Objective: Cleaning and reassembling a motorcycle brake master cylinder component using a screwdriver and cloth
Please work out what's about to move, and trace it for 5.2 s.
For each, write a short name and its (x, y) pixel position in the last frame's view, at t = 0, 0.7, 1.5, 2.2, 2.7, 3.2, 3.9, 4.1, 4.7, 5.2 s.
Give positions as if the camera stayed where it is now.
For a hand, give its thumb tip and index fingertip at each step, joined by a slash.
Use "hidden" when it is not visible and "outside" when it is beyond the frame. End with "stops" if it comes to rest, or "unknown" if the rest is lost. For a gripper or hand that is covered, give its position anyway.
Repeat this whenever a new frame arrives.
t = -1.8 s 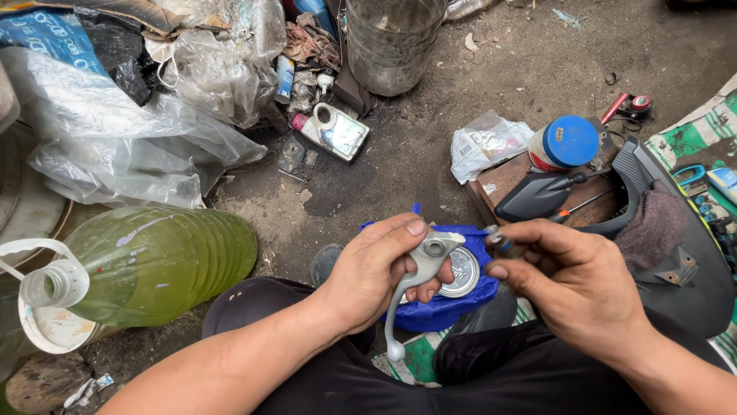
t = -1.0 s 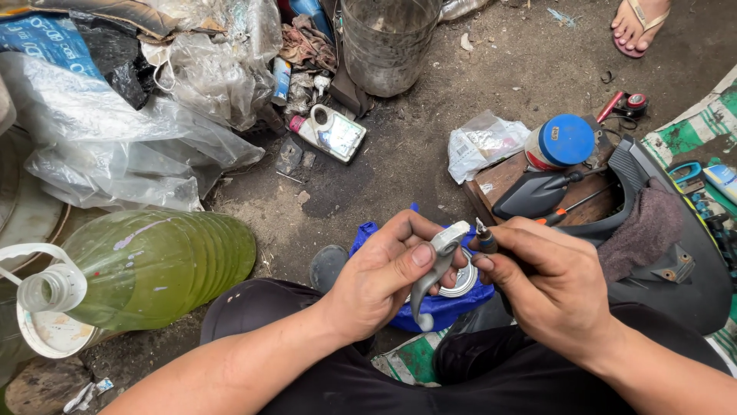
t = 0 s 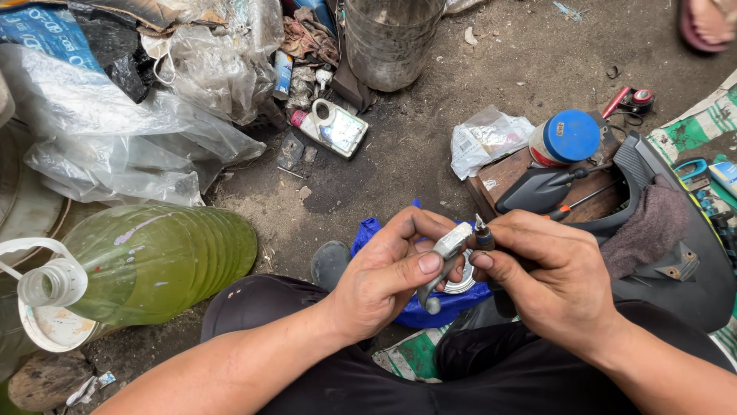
black-handled screwdriver: (491, 254) (486, 251) (485, 251) (487, 254) (487, 256) (497, 264) (506, 269) (501, 269) (485, 253) (481, 253)
left hand: (433, 261)/(450, 242) (436, 264)/(448, 245) (435, 267)/(442, 248) (439, 272)/(445, 247) (437, 272)/(450, 249) (414, 264)/(429, 250) (422, 259)/(439, 245) (430, 262)/(443, 239) (438, 270)/(444, 239) (436, 269)/(441, 240)
right hand: (477, 261)/(472, 245) (478, 263)/(472, 244) (475, 266)/(473, 246) (480, 271)/(470, 250) (485, 271)/(476, 248) (499, 275)/(487, 249) (516, 258)/(489, 255) (505, 261)/(487, 244) (482, 259)/(474, 249) (477, 263)/(475, 254)

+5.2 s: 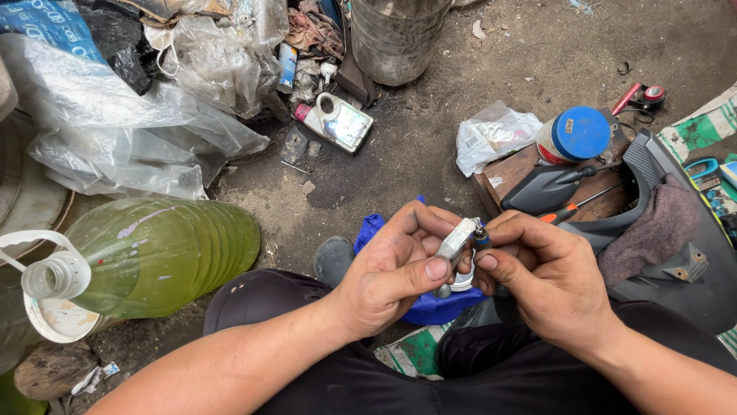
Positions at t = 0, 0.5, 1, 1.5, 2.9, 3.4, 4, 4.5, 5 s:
silver metal brake lever: (451, 251) (448, 250) (449, 246) (451, 245) (446, 244) (447, 242) stops
black-handled screwdriver: (488, 254) (506, 273) (505, 264) (490, 257) (504, 270) (488, 248) (487, 232) (488, 235) (504, 273)
left hand: (443, 270)/(448, 240) (435, 262)/(443, 238) (438, 259)/(449, 235) (437, 260)/(447, 233) (433, 256)/(445, 228) (438, 256)/(452, 224) (443, 259)/(446, 227) (436, 253)/(442, 222) (432, 252)/(439, 219)
right hand: (484, 264)/(481, 254) (500, 257)/(490, 251) (511, 248)/(482, 241) (492, 252)/(497, 238) (516, 244)/(495, 246) (491, 250)/(495, 232) (485, 246)/(496, 237) (485, 252)/(501, 243) (516, 234)/(483, 245)

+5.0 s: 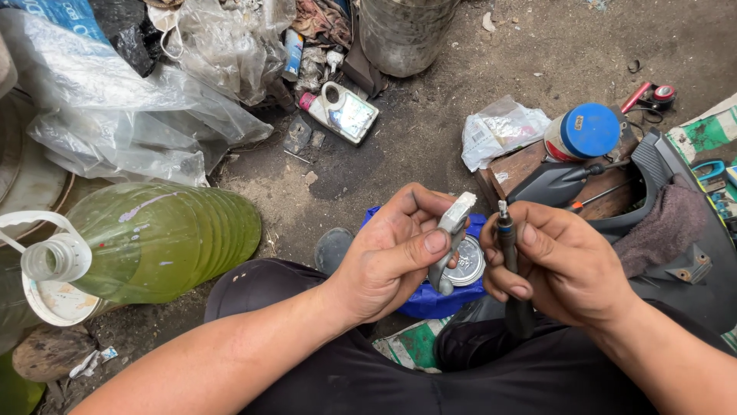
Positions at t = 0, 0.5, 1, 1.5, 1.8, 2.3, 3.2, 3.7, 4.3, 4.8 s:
silver metal brake lever: (450, 231) (449, 229) (453, 230) (454, 230) (450, 226) (444, 243) (444, 263) (449, 257) stops
black-handled screwdriver: (511, 267) (508, 249) (496, 235) (491, 229) (487, 228) (535, 230) (540, 260) (553, 277) (532, 299) (516, 309)
left hand: (439, 244)/(447, 211) (442, 243)/(448, 212) (447, 248)/(452, 216) (453, 255)/(454, 218) (446, 248)/(447, 213) (452, 286)/(443, 226) (460, 303)/(446, 253) (460, 306)/(441, 244) (462, 292)/(438, 237) (463, 295)/(435, 239)
right hand: (525, 228)/(491, 239) (523, 238)/(511, 233) (495, 234)/(498, 224) (490, 240)/(497, 230) (490, 238)/(495, 238) (541, 239)/(547, 227) (560, 253)/(526, 240) (542, 300)/(482, 234) (502, 317)/(468, 241) (487, 313)/(466, 242)

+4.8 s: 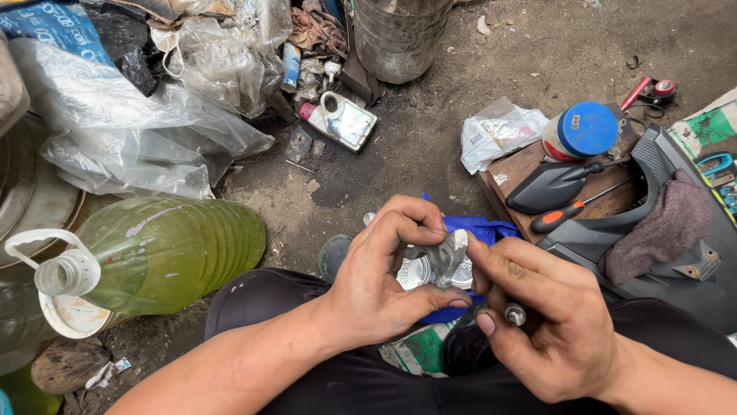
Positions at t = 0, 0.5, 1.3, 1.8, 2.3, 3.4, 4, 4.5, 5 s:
silver metal brake lever: (444, 258) (407, 233) (465, 242) (460, 238) (464, 245) (465, 256) (465, 252) (435, 211) (447, 280)
black-handled screwdriver: (514, 315) (657, 158) (593, 197) (598, 203) (567, 162) (540, 153) (535, 169) (534, 163) (534, 163)
left hand: (461, 301)/(430, 246) (395, 188)/(422, 198) (437, 252)/(467, 230) (445, 247)/(471, 227) (445, 256)/(465, 236) (442, 264)/(461, 248) (446, 261)/(465, 244) (437, 231)/(440, 210) (444, 295)/(461, 269)
right hand: (486, 319)/(461, 248) (660, 173)/(638, 163) (586, 191)/(618, 175) (588, 194)/(606, 193) (568, 167)/(558, 158) (522, 171)/(514, 173) (543, 166)/(530, 162) (482, 392)/(503, 364) (457, 295)/(449, 242)

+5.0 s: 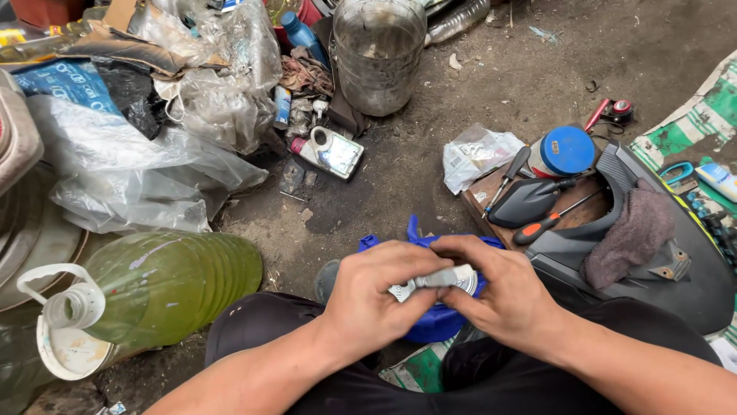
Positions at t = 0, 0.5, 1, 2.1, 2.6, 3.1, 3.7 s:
silver metal brake lever: (435, 280) (465, 314) (467, 319) (456, 312) (453, 305) (453, 307) (460, 326)
left hand: (432, 292)/(446, 266) (445, 321)/(465, 293) (449, 318)/(471, 298) (444, 313)/(458, 290) (470, 322)/(450, 294) (474, 328)/(452, 290) (471, 337)/(458, 304)
right hand: (446, 296)/(436, 245) (456, 312)/(440, 261) (460, 307)/(439, 270) (469, 313)/(437, 267) (454, 329)/(424, 287) (453, 335)/(426, 300) (457, 341)/(432, 309)

